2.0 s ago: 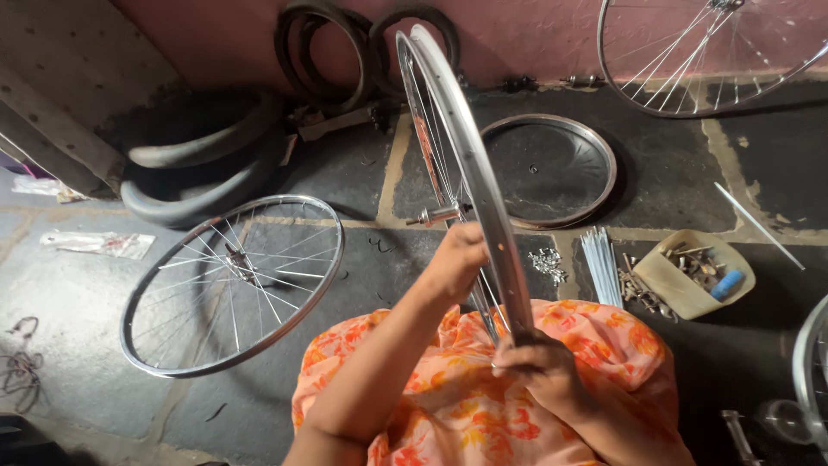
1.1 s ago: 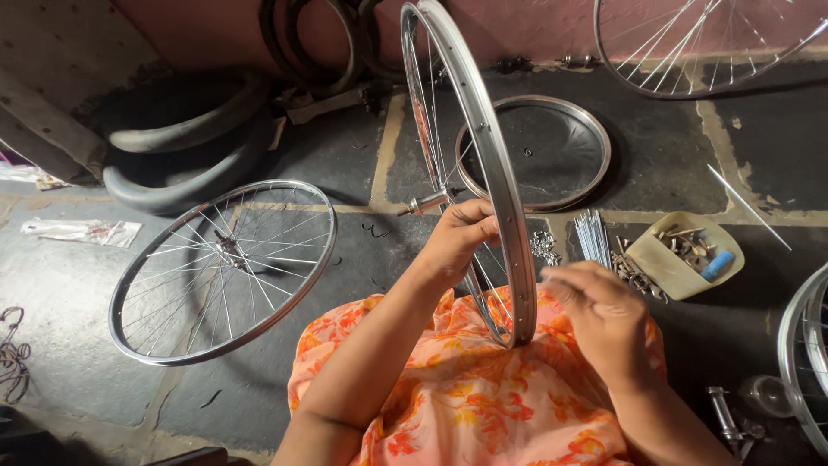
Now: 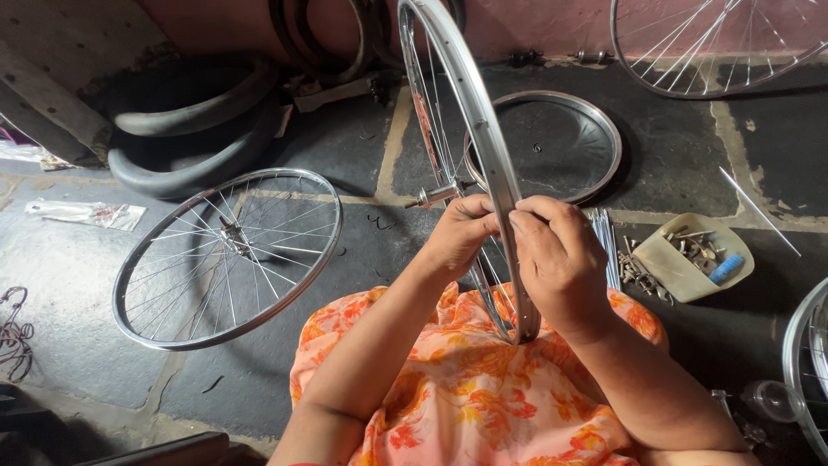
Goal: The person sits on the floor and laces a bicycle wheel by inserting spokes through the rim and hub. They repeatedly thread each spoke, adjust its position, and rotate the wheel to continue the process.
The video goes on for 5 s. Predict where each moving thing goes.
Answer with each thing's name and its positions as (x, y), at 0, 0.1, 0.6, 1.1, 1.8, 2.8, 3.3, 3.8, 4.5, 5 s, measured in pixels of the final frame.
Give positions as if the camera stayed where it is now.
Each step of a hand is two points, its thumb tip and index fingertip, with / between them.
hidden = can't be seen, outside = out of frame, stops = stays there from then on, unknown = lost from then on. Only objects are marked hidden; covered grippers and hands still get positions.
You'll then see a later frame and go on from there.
left hand: (503, 219)/(511, 213) (507, 217)/(515, 211) (512, 214)/(521, 208) (517, 213)/(525, 208) (507, 214)/(517, 211) (506, 221)/(517, 210) (505, 219)/(517, 207) (509, 219)/(520, 210) (515, 213)/(527, 209) (517, 216)/(530, 211)
right hand: (520, 223)/(515, 210) (525, 224)/(518, 210) (528, 216)/(526, 203) (535, 218)/(530, 201) (522, 222)/(520, 206) (539, 287)/(565, 260) (539, 302)/(559, 279) (537, 306)/(556, 285) stops

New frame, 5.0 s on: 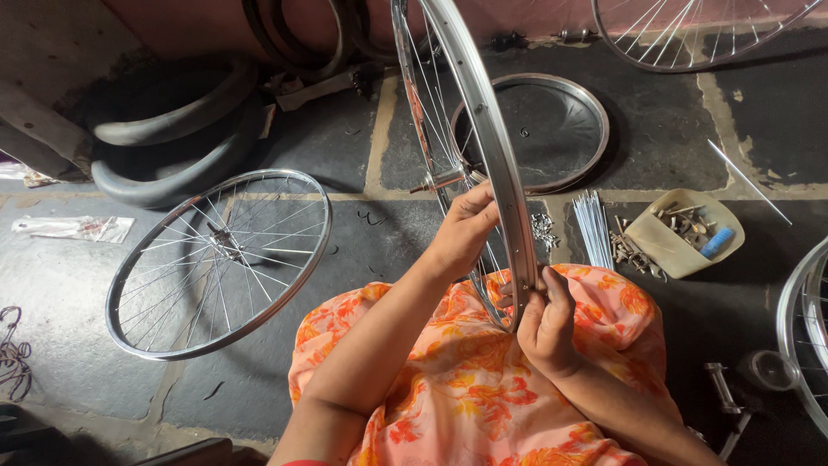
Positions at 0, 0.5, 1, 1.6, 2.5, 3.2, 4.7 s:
partly laced silver bicycle wheel: (463, 160) (464, 159) (450, 156) (411, 157) (435, 157) (437, 151) (428, 169)
left hand: (506, 203)/(518, 197) (506, 205)/(524, 190) (469, 209)/(467, 168) (332, 210)/(342, 165) (359, 206)/(380, 154) (370, 233)/(386, 192) (405, 216)/(421, 171)
right hand: (534, 295)/(549, 272) (530, 297)/(543, 271) (481, 291)/(489, 268) (447, 221)/(439, 212) (426, 229)/(419, 222) (425, 134)/(433, 132) (527, 179)/(523, 164)

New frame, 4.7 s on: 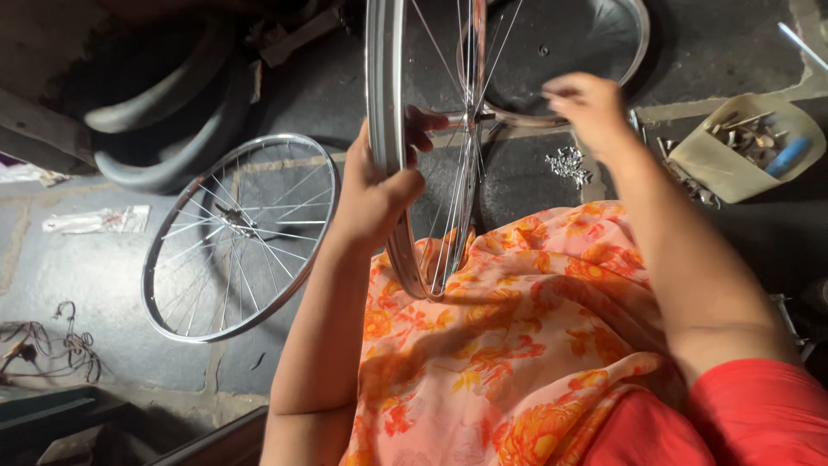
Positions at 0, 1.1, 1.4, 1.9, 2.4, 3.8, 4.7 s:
partly laced silver bicycle wheel: (433, 119) (452, 97) (486, 90) (494, 92) (489, 95) (463, 101) (463, 105)
left hand: (414, 178)/(425, 123) (469, 171)/(467, 121) (558, 146)/(544, 113) (535, 129)/(544, 123) (524, 141)/(531, 156) (509, 136)/(522, 130) (510, 139)/(523, 131)
right hand: (550, 106)/(545, 90) (563, 173)/(556, 177) (533, 274)/(531, 266) (537, 282)/(534, 274) (535, 293)/(531, 287) (526, 145)/(521, 131) (526, 160)/(511, 144)

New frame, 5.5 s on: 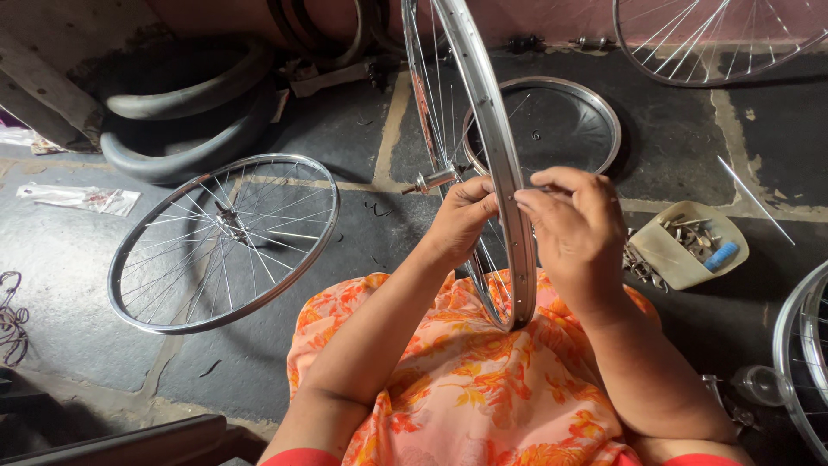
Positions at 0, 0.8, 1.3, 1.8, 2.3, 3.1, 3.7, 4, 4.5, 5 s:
partly laced silver bicycle wheel: (467, 158) (471, 156) (468, 157) (466, 159) (462, 159) (461, 158) (460, 159) (462, 158) (406, 144) (416, 147)
left hand: (501, 196)/(511, 195) (504, 193)/(515, 190) (499, 200)/(513, 187) (501, 200)/(515, 195) (494, 199)/(508, 194) (493, 199)/(508, 198) (492, 202)/(512, 190) (485, 192)/(498, 177) (365, 203)/(370, 149) (324, 195)/(334, 149)
right hand: (527, 202)/(524, 192) (519, 201)/(517, 190) (513, 209)/(507, 190) (522, 288)/(550, 254) (520, 291)/(547, 259) (518, 291)/(540, 261) (513, 291)/(533, 261) (505, 285)/(526, 253) (451, 244)/(446, 225) (475, 157)/(474, 158)

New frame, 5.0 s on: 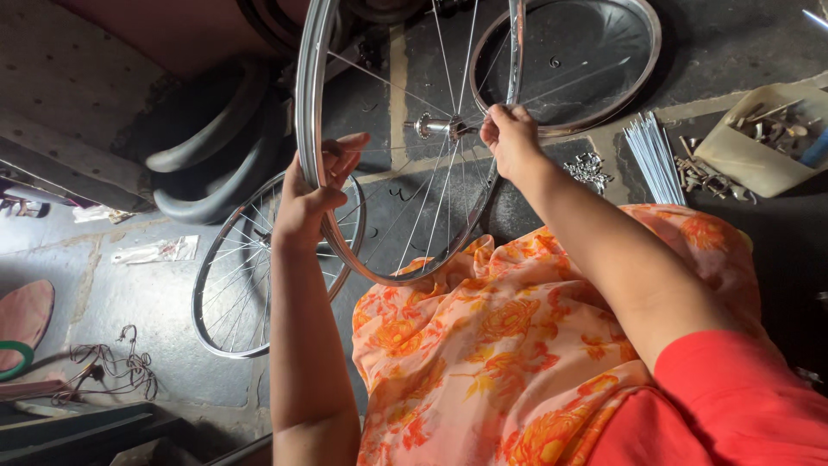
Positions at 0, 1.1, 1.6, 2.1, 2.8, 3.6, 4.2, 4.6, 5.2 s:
partly laced silver bicycle wheel: (417, 126) (428, 126) (437, 113) (456, 110) (466, 107) (451, 122) (448, 132) (441, 125) (464, 117)
left hand: (339, 203)/(335, 154) (360, 202)/(359, 150) (364, 172)/(366, 119) (390, 208)/(398, 156) (415, 232)/(421, 187) (447, 171)/(433, 121) (426, 233)/(440, 159) (420, 240)/(433, 168) (493, 153)/(479, 119)
right hand: (492, 107)/(492, 110) (466, 193)/(455, 182) (465, 191)/(455, 180) (454, 119)/(430, 84) (460, 109)/(463, 94) (458, 137)/(448, 130) (614, 193)/(616, 188) (603, 210)/(617, 199) (585, 176)/(580, 174)

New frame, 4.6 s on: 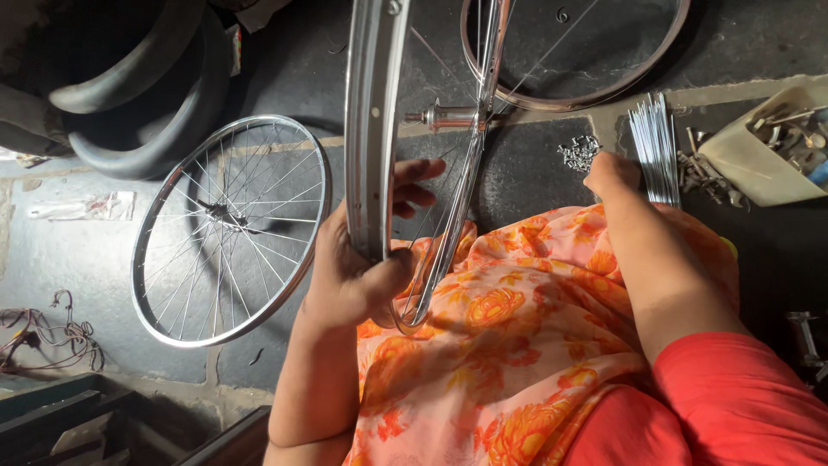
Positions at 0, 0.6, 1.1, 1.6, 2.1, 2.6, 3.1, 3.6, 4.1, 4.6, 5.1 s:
partly laced silver bicycle wheel: (430, 119) (456, 99) (457, 110) (465, 104) (462, 103) (463, 106) (467, 109) (463, 115) (461, 112) stops
left hand: (397, 261)/(416, 172) (488, 147)/(474, 102) (505, 186)/(538, 155) (535, 141)/(542, 151) (525, 151)/(540, 157) (517, 151)/(526, 151) (524, 137)/(534, 126) (527, 137)/(542, 128) (523, 139)/(541, 128) (533, 148)/(550, 129) (524, 159)/(538, 145)
right hand: (585, 183)/(600, 172) (577, 156)/(572, 154) (544, 278)/(540, 274) (546, 271)/(542, 267) (545, 266)/(542, 266) (612, 224)/(613, 217) (554, 164)/(548, 158) (545, 165)/(552, 160) (545, 179)/(535, 169) (562, 187)/(548, 170) (559, 258)/(606, 230)

